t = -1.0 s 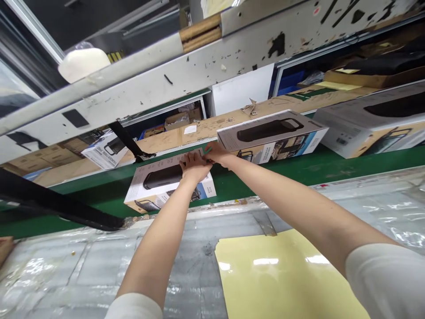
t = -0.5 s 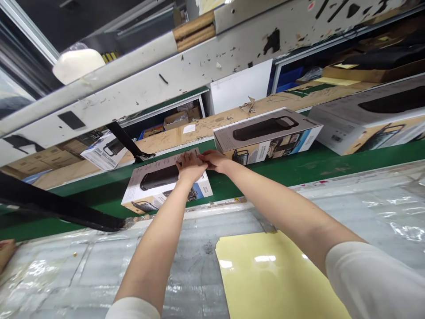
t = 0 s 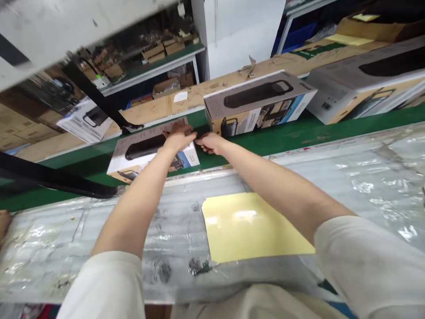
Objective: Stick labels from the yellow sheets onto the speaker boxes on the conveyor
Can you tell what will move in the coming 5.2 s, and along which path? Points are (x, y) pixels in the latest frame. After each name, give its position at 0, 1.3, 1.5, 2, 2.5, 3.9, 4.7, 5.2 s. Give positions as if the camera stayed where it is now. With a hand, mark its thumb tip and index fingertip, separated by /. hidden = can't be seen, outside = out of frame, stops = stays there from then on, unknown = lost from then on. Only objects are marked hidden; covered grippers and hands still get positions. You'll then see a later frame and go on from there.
white speaker box: (151, 152) (136, 142) stops
white speaker box: (259, 105) (259, 105) (259, 105) (259, 105) (259, 105) (231, 118) (230, 137) (230, 137)
clear round sticker: hidden hidden hidden (223, 219) (255, 141) (245, 121) hidden hidden
left hand: (194, 134)/(194, 131) (220, 209)/(223, 201) (221, 208)/(226, 201) (218, 207)/(229, 207) (236, 140)/(238, 127) (227, 132)/(228, 121) (210, 187)/(211, 171) (226, 237)/(217, 203)
right hand: (192, 142)/(195, 143) (223, 227)/(222, 230) (226, 226)/(222, 231) (227, 229)/(225, 236) (254, 139)/(252, 135) (245, 110)/(244, 105) (220, 211)/(218, 216) (226, 231)/(220, 235)

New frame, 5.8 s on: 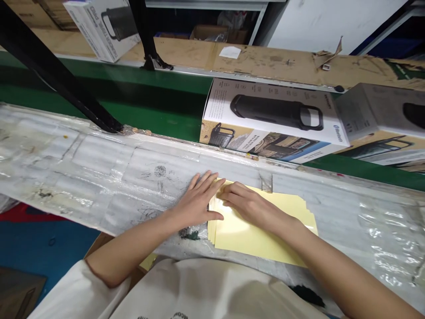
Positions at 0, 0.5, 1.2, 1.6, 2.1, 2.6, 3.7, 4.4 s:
white speaker box: (272, 121) (272, 121) (261, 120) (259, 120) (248, 119) (247, 113) (240, 116) (229, 122)
clear round sticker: hidden (245, 191) (198, 88) (201, 87) hidden hidden hidden hidden
left hand: (223, 217)/(228, 179) (221, 223)/(227, 185) (213, 109)/(211, 97) (211, 108)/(208, 96) (208, 107)/(205, 102) (205, 108)/(200, 104) (227, 210)/(237, 219) (229, 79)/(225, 83)
right hand: (226, 201)/(216, 203) (247, 193)/(249, 197) (200, 91)/(196, 81) (204, 88)/(195, 85) (198, 98)/(183, 81) (247, 209)/(242, 208) unknown

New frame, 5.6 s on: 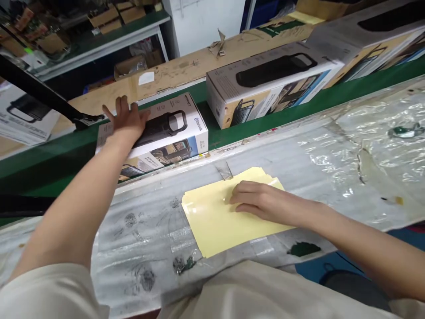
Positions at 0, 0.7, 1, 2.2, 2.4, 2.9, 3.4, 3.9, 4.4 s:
white speaker box: (154, 138) (147, 142) (147, 142) (135, 149) (133, 150) (129, 150) (126, 153) (108, 152) (79, 150)
left hand: (151, 112)/(144, 112) (206, 216)/(201, 206) (206, 216)/(201, 207) (184, 123)/(169, 111) (181, 121)/(166, 111) (177, 125)/(160, 112) (172, 127)/(173, 118) unknown
right hand: (234, 203)/(229, 206) (211, 198)/(209, 206) (213, 199)/(210, 207) (172, 113)/(175, 102) (168, 118)/(172, 105) (161, 120)/(171, 114) (174, 133)/(179, 136) (235, 205)/(232, 209) (236, 208)/(229, 214)

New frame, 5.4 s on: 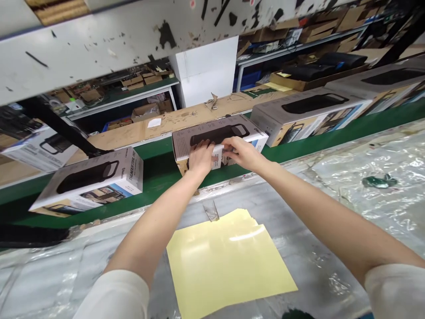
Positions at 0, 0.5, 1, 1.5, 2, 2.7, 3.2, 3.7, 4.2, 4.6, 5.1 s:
white speaker box: (218, 144) (216, 145) (213, 144) (207, 148) (207, 151) (200, 153) (200, 153) (197, 152) (192, 154) (190, 157) (187, 158)
clear round sticker: hidden hidden hidden hidden hidden (213, 245) (217, 241) (156, 152) (151, 152) hidden hidden
left hand: (214, 157)/(215, 143) (212, 157)/(211, 145) (209, 158)/(208, 146) (206, 160)/(208, 144) (202, 153)/(203, 152) (201, 256)/(201, 249) (194, 260)/(209, 264) (160, 155)/(160, 152) (160, 160)/(160, 152) (159, 162)/(158, 152) (157, 162)/(157, 153)
right hand: (225, 153)/(218, 147) (220, 154)/(214, 142) (208, 154)/(206, 143) (205, 147)/(212, 142) (216, 219)/(215, 224) (215, 239)/(211, 249) (211, 242)/(218, 239) (154, 153)/(155, 143) (152, 152)/(146, 147) (155, 155)/(151, 161) (176, 174)/(172, 170)

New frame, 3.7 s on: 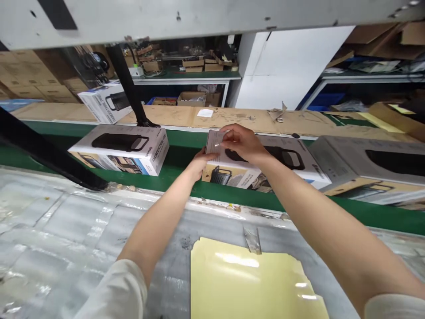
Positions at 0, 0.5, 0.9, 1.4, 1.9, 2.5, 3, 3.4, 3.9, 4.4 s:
white speaker box: (262, 164) (259, 165) (254, 166) (253, 167) (263, 173) (263, 173) (263, 173) (263, 173) (263, 173) (231, 160)
clear round sticker: (218, 145) (203, 141) hidden hidden hidden hidden hidden hidden hidden hidden
left hand: (218, 150)/(214, 146) (215, 155)/(214, 145) (213, 156)/(212, 145) (210, 155)/(211, 145) (239, 249)/(244, 228) (247, 287)/(247, 264) (240, 281)/(246, 263) (240, 278)/(246, 262) (242, 257)/(250, 257) (216, 130)/(214, 135)
right hand: (218, 146)/(220, 136) (204, 142)/(201, 134) (208, 147)/(199, 151) (230, 178)/(223, 171) (277, 306)/(267, 293) unknown

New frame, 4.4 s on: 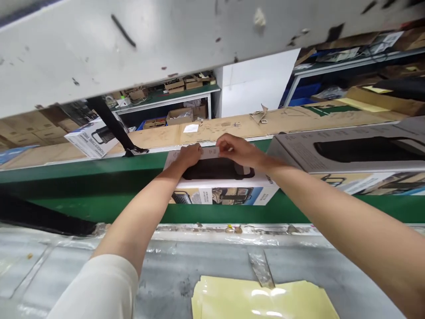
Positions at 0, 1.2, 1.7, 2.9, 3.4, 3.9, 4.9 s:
white speaker box: (219, 177) (208, 173) (218, 195) (218, 195) (177, 178) (173, 180) (168, 183)
clear round sticker: hidden hidden outside outside (230, 164) (219, 163) hidden
left hand: (200, 147)/(200, 152) (205, 148)/(194, 149) (278, 316)/(284, 310) (263, 195)/(254, 182) (223, 169)/(213, 153) (225, 169)/(211, 148) (216, 170)/(216, 171)
right hand: (216, 156)/(218, 150) (249, 216)/(244, 204) outside outside (225, 160)/(234, 154) (213, 158)/(217, 155) (215, 184)/(221, 187)

